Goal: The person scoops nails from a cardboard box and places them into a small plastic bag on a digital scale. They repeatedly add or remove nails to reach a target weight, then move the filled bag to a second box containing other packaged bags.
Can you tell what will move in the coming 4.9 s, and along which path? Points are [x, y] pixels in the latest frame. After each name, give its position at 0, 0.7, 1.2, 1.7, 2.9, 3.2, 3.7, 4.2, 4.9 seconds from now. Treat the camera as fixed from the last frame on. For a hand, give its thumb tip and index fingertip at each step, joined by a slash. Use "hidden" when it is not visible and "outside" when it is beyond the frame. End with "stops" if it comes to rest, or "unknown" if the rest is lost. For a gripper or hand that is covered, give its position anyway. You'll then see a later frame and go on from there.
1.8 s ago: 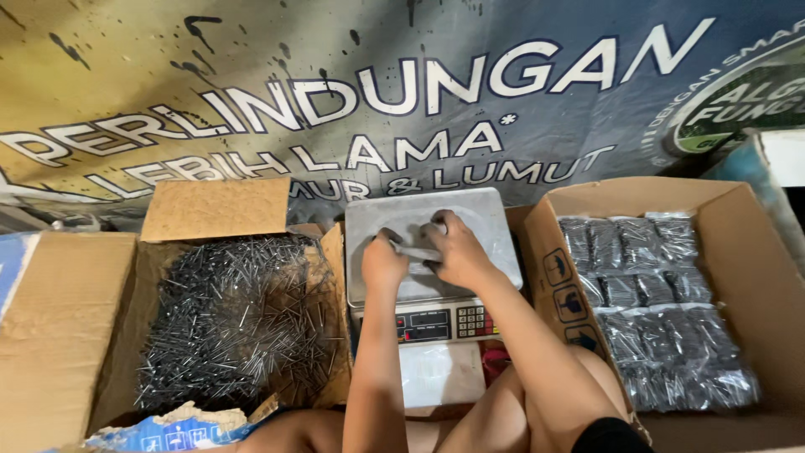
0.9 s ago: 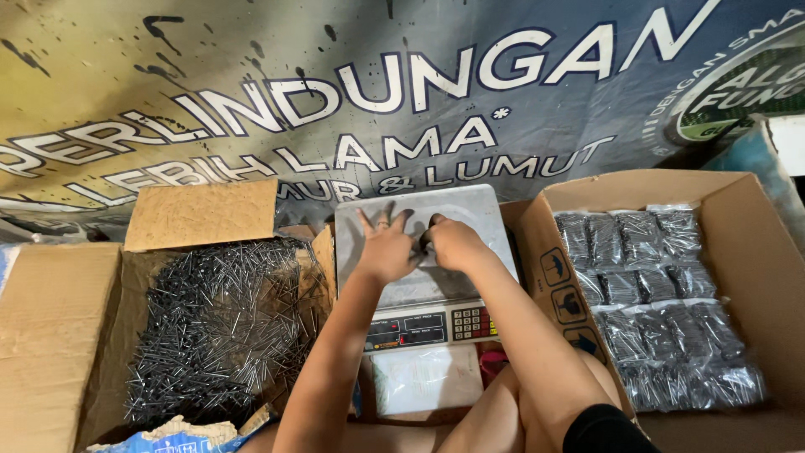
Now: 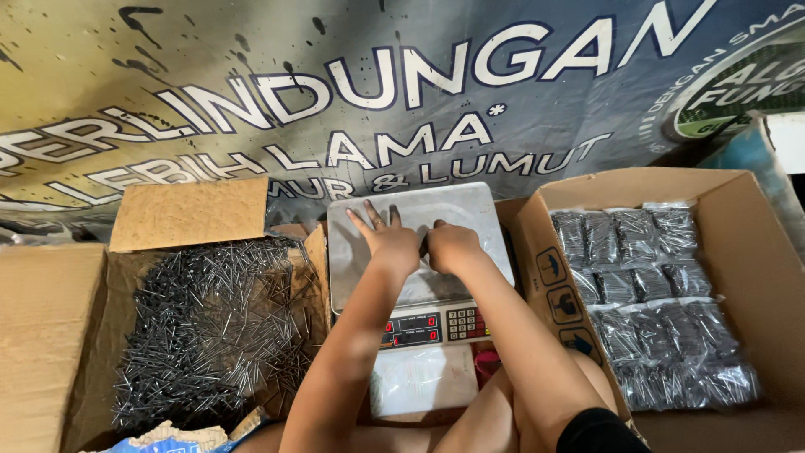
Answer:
small clear plastic bag: [424, 252] [416, 241] [410, 244] [402, 251] [409, 246] stops
left hand: [403, 261]/[406, 251] [396, 262]/[396, 252] [409, 263]/[399, 259] [353, 302]/[344, 281] [241, 346]/[217, 343] [229, 347]/[215, 340] [168, 352]/[173, 347] [167, 346]/[175, 341] [176, 344]/[184, 339]
right hand: [439, 261]/[435, 253] [426, 254]/[429, 245] [419, 256]/[413, 247] [415, 254]/[408, 246] [381, 308]/[374, 299] [304, 374]/[304, 363] [271, 392]/[261, 346] [273, 399]/[258, 339] [267, 377]/[261, 348]

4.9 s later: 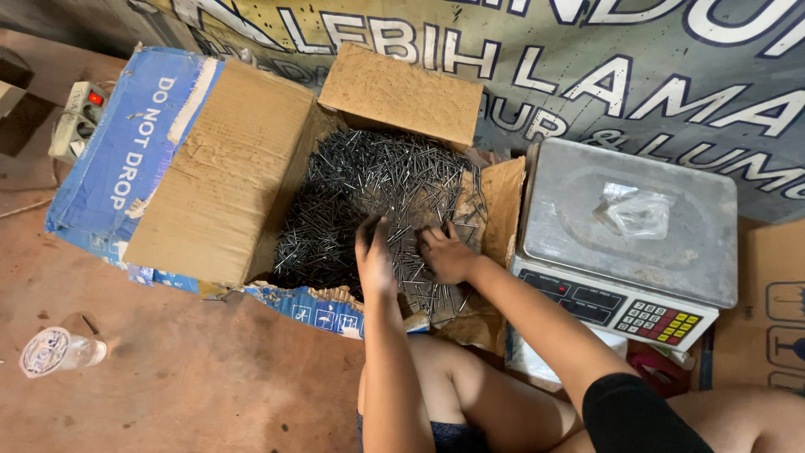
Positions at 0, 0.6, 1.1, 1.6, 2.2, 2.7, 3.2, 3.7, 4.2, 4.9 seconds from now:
handful of dark nails: [424, 249] [434, 234] [456, 244] [456, 246] [455, 259] [465, 254] [473, 244] [461, 235] [472, 251] [474, 260]
left hand: [386, 217]/[379, 215] [469, 252]/[406, 194] [474, 276]/[457, 208] [469, 278]/[463, 228] [474, 290]/[473, 243] [482, 273]/[477, 238] [459, 241]/[461, 228] [476, 256]/[468, 234] [506, 295]/[485, 220] [489, 290]/[487, 234]
right hand: [418, 284]/[419, 254] [432, 240]/[425, 231] [435, 233]/[430, 241] [436, 256]/[431, 249] [443, 277]/[438, 268] [452, 267]/[447, 256] [465, 260]/[464, 260] [451, 236]/[453, 235] [451, 246]/[449, 240] [457, 253]/[456, 250]

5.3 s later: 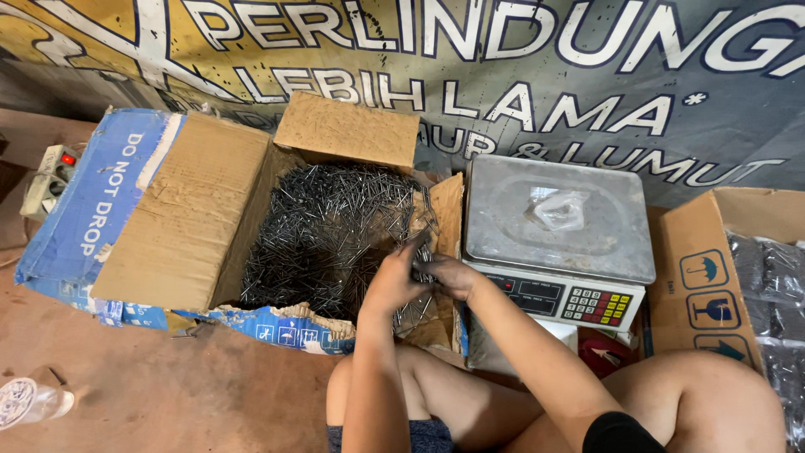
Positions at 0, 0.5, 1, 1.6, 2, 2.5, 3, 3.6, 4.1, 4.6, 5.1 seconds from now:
handful of dark nails: [423, 268] [425, 272] [428, 275] [428, 273] [428, 260] [427, 257] [425, 271] [427, 272] [428, 275] [451, 278] [587, 205]
left hand: [440, 297]/[426, 250] [445, 302]/[435, 255] [448, 305]/[442, 261] [447, 298]/[440, 261] [432, 277]/[423, 259] [432, 277]/[429, 269] [444, 303]/[426, 237] [437, 295]/[427, 250] [449, 301]/[442, 259] [471, 305]/[464, 268] [526, 261]/[552, 242]
right hand: [408, 270]/[408, 269] [407, 271]/[406, 266] [411, 268]/[404, 267] [410, 271]/[404, 272] [425, 241]/[416, 251] [419, 241]/[415, 247] [410, 264]/[411, 267] [406, 268]/[406, 268] [411, 274]/[409, 272] [439, 304]/[430, 301] [575, 213]/[569, 201]

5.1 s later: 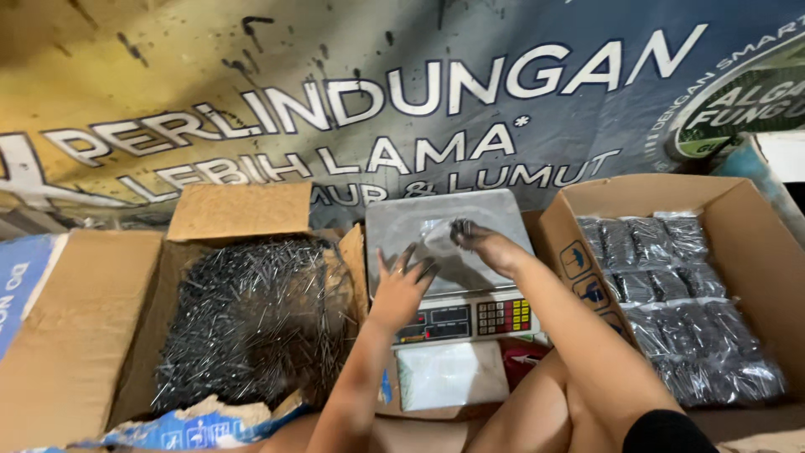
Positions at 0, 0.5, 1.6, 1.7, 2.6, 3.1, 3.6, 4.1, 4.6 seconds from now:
small clear plastic bag: [439, 234] [458, 224] [449, 237] [451, 236] [457, 233] [461, 244] stops
handful of dark nails: [462, 233] [455, 220] [448, 246] [450, 242] [453, 239] [455, 246] stops
left hand: [423, 297]/[439, 274] [442, 245]/[458, 243] [435, 254]/[437, 255] [436, 253]/[437, 250] [440, 268]/[446, 248] [378, 358]/[367, 329] [285, 335]/[270, 337] [250, 315]/[244, 324] [247, 321]/[240, 329]
right hand: [450, 243]/[450, 232] [434, 218]/[443, 202] [468, 250]/[464, 241] [473, 246]/[468, 239] [468, 241]/[461, 236] [473, 297]/[463, 286] [357, 365]/[354, 348] [278, 307]/[290, 266] [246, 292]/[261, 248]

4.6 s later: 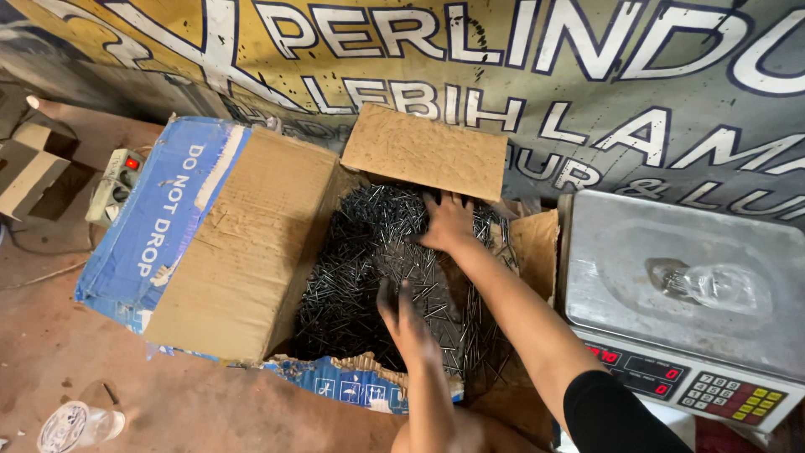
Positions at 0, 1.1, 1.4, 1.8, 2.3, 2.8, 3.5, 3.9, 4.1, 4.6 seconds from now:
handful of dark nails: hidden hidden hidden hidden hidden hidden [447, 310] [469, 307] [469, 306] [469, 313]
left hand: [405, 288]/[386, 287] [376, 295]/[357, 293] [356, 301]/[355, 294] [343, 309]/[347, 309] [361, 301]/[351, 301] [369, 300]/[357, 301] [424, 296]/[406, 286] [471, 310]/[461, 293] [470, 316]/[470, 293] [462, 325]/[447, 285]
right hand: [399, 246]/[422, 198] [370, 254]/[380, 217] [404, 299]/[392, 269] [463, 359]/[437, 345] [440, 362]/[437, 305] [462, 355]/[443, 324] [442, 341]/[451, 315] [452, 315]/[464, 290] [456, 303]/[479, 290] [470, 314]/[482, 305]

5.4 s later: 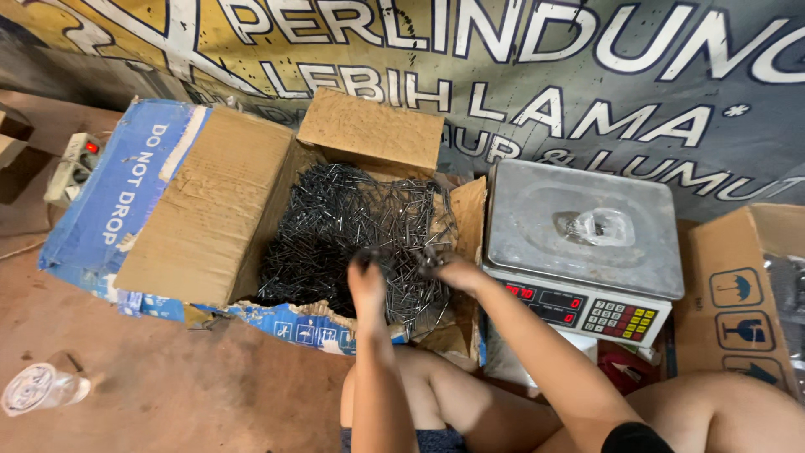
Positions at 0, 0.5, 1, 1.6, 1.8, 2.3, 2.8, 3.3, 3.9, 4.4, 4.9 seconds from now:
handful of dark nails: [421, 266] [418, 264] [419, 268] [432, 260] [431, 258] [436, 273] [439, 274] [437, 273] [442, 273] [437, 274] [438, 278]
left hand: [379, 259]/[381, 247] [409, 245]/[426, 240] [421, 260]/[414, 249] [399, 256]/[393, 250] [440, 254]/[430, 247] [465, 311]/[422, 232] [464, 302]/[447, 233] [456, 291]/[447, 255] [467, 310]/[443, 239] [469, 304]/[443, 245] [460, 304]/[450, 260]
right hand: [408, 274]/[420, 272] [417, 264]/[425, 253] [412, 288]/[422, 280] [426, 269]/[428, 275] [420, 251]/[425, 259] [423, 266]/[434, 265] [416, 266]/[420, 264] [422, 277]/[417, 272] [425, 255]/[427, 265] [420, 276]/[419, 280] [423, 279]/[420, 271]

